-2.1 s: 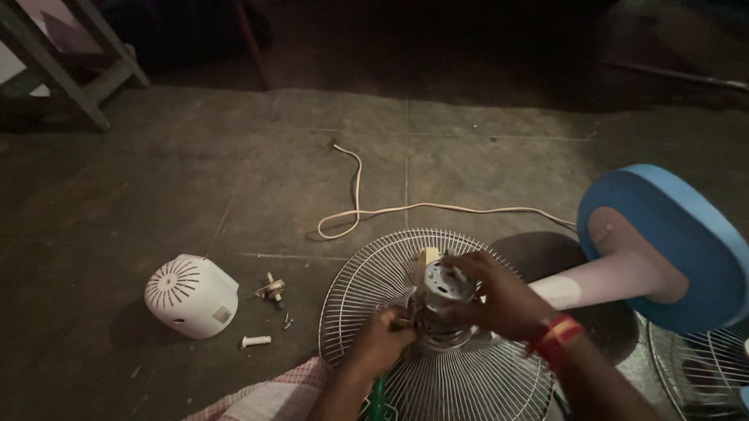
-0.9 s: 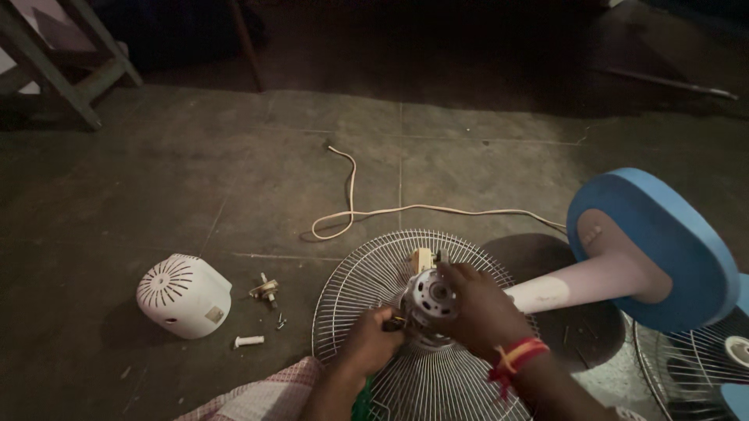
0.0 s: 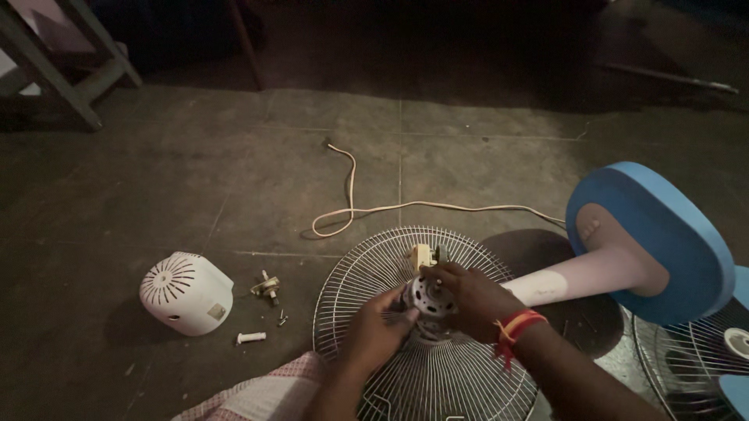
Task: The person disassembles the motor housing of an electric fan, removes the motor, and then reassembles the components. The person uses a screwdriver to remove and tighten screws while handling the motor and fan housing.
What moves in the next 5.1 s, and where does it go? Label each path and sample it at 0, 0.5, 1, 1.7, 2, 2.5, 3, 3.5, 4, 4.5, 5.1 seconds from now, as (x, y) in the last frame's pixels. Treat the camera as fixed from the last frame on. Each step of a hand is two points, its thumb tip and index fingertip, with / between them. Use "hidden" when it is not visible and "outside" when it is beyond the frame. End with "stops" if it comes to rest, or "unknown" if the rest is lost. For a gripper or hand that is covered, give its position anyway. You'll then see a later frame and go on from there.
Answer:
green-handled screwdriver: hidden hidden (359, 397) hidden hidden hidden hidden hidden hidden hidden (265, 376)
left hand: (419, 312)/(406, 280) (419, 328)/(412, 280) (414, 328)/(403, 281) (416, 317)/(404, 278) (411, 320)/(398, 279) (448, 322)/(413, 266) (462, 322)/(428, 269) (442, 332)/(426, 269) (444, 333)/(428, 271) (445, 346)/(427, 272) (377, 339)/(330, 329)
right hand: (438, 327)/(426, 275) (434, 337)/(423, 267) (439, 334)/(430, 263) (449, 317)/(436, 266) (449, 326)/(448, 277) (495, 291)/(493, 277) (483, 301)/(476, 289) (479, 302)/(470, 286) (477, 300)/(473, 291) (479, 303)/(472, 293) (486, 289)/(491, 294)

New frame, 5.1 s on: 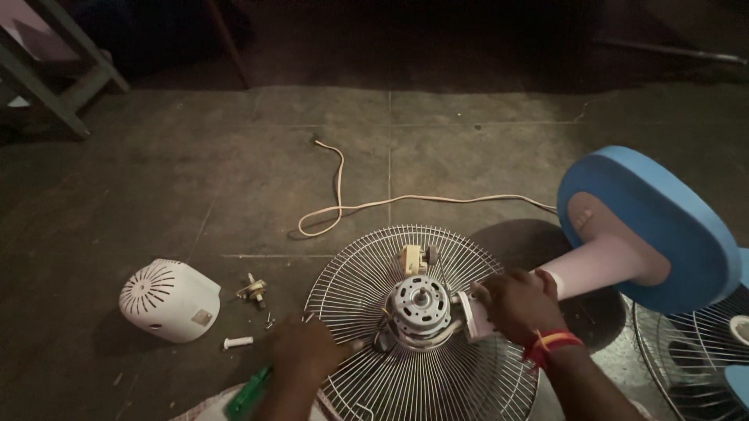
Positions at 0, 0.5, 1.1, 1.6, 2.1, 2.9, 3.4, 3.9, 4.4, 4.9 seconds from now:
green-handled screwdriver: (249, 392) (260, 374) (266, 366) (259, 331) hidden hidden hidden hidden hidden hidden
fan stand with blue base: (625, 242) (625, 244) (627, 254) (610, 252) stops
left hand: (366, 348)/(317, 338) (369, 352)/(320, 336) (362, 346)/(320, 304) (347, 327)/(329, 279) (400, 327)/(390, 321) (385, 313)/(382, 317) (431, 325)/(409, 271) stops
right hand: (477, 289)/(483, 294) (482, 282)/(491, 260) (492, 288)/(494, 287) (494, 302)/(497, 303) (416, 328)/(414, 273) (422, 329)/(425, 271) (483, 286)/(469, 271) (470, 306)/(450, 284) (607, 338)/(600, 341) (585, 341)/(584, 330)

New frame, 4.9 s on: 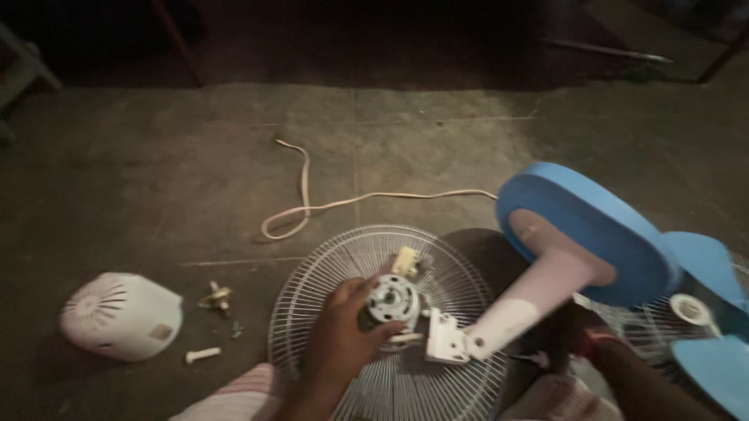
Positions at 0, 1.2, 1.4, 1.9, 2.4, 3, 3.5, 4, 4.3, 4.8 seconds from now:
green-handled screwdriver: hidden (304, 360) (303, 363) (305, 361) (351, 355) (414, 347) (361, 364) stops
left hand: (402, 328)/(376, 278) (402, 329)/(376, 279) (403, 328)/(376, 276) (404, 328)/(379, 275) (409, 324)/(364, 266) (335, 284)/(363, 268) (326, 279)/(347, 282) (327, 279)/(348, 285) (325, 279)/(346, 284) (318, 279)/(338, 282)
right hand: (550, 330)/(548, 319) (427, 333)/(424, 322) (425, 336)/(420, 325) (416, 332)/(411, 323) (432, 322)/(426, 308) (412, 385)/(390, 329) (593, 335)/(584, 315) (563, 335)/(562, 324) (576, 322)/(577, 313) (580, 293)/(583, 290)

